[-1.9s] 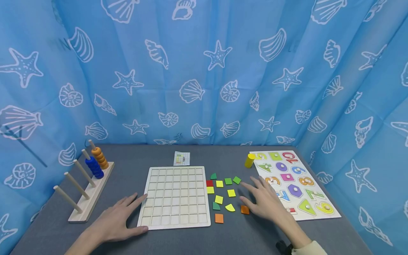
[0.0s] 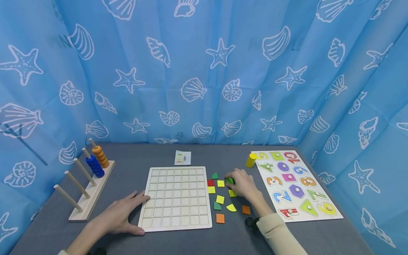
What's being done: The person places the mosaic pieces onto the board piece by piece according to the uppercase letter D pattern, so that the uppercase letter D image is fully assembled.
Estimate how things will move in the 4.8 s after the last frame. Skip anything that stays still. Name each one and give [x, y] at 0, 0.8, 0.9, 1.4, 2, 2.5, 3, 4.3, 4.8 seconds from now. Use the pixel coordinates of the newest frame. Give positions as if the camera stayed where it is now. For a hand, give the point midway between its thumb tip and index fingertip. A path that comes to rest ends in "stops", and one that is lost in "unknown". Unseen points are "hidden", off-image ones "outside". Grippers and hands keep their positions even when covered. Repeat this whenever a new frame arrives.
light green square tile: [229, 181] [223, 177] [220, 177] [198, 172] [166, 182] [163, 183] stops
right hand: [229, 183] [222, 179] [219, 178] [198, 174] [167, 184] [166, 183] [167, 182] [173, 176] [197, 168]

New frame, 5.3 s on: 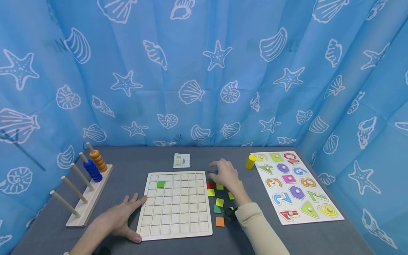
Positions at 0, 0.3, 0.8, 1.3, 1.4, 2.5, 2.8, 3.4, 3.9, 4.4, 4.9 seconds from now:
light green square tile: [238, 182] [238, 182] [238, 182] [239, 182] [239, 182] [236, 182] [236, 181] [230, 179] [216, 177] [195, 179] [178, 183]
right hand: [213, 171] [223, 173] [237, 178] [240, 183] [240, 183] [238, 183] [238, 182] [232, 180] [216, 179] [195, 180] [179, 185]

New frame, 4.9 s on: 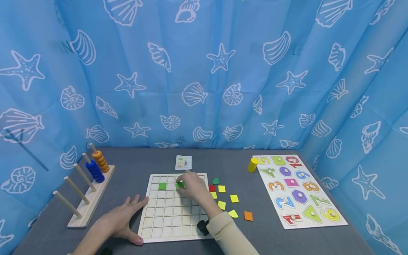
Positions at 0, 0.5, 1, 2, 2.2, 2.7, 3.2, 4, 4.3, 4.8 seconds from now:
light green square tile: [180, 185] [172, 187] stops
right hand: [181, 187] [173, 189] [176, 188] [178, 187] [181, 185] [201, 185] [221, 191] stops

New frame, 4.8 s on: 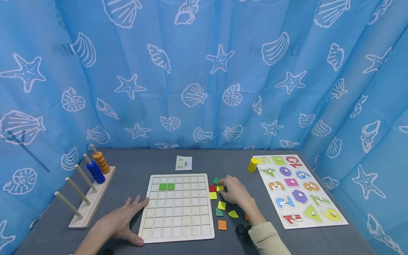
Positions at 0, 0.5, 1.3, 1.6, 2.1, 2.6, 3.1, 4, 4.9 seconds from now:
yellow square tile: [220, 188] [214, 186] [191, 186] [182, 188] [179, 188] stops
right hand: [221, 190] [215, 188] [192, 187] [184, 189] [182, 189] [183, 187] [184, 187] [189, 186] [217, 182]

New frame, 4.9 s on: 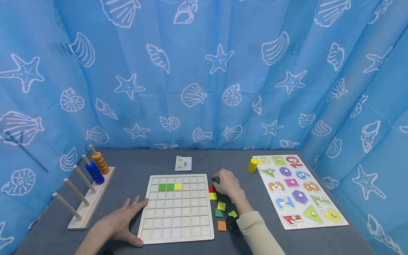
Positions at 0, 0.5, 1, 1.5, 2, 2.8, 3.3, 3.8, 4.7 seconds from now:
dark green quarter-circle tile: [216, 181] [221, 182] [224, 180] [223, 182] [220, 181] [191, 190] [186, 198] [187, 195] [187, 193]
right hand: [216, 182] [222, 183] [224, 181] [223, 184] [220, 183] [194, 189] [189, 195] stops

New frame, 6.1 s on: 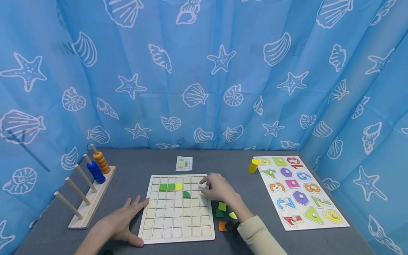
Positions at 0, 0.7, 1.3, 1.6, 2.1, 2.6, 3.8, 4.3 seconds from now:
red square tile: hidden [213, 188] [213, 189] [213, 190] [214, 188] [206, 188] [187, 202] [187, 202]
right hand: [204, 188] [215, 190] [215, 191] [214, 191] [216, 190] [207, 191] [188, 204] [189, 204]

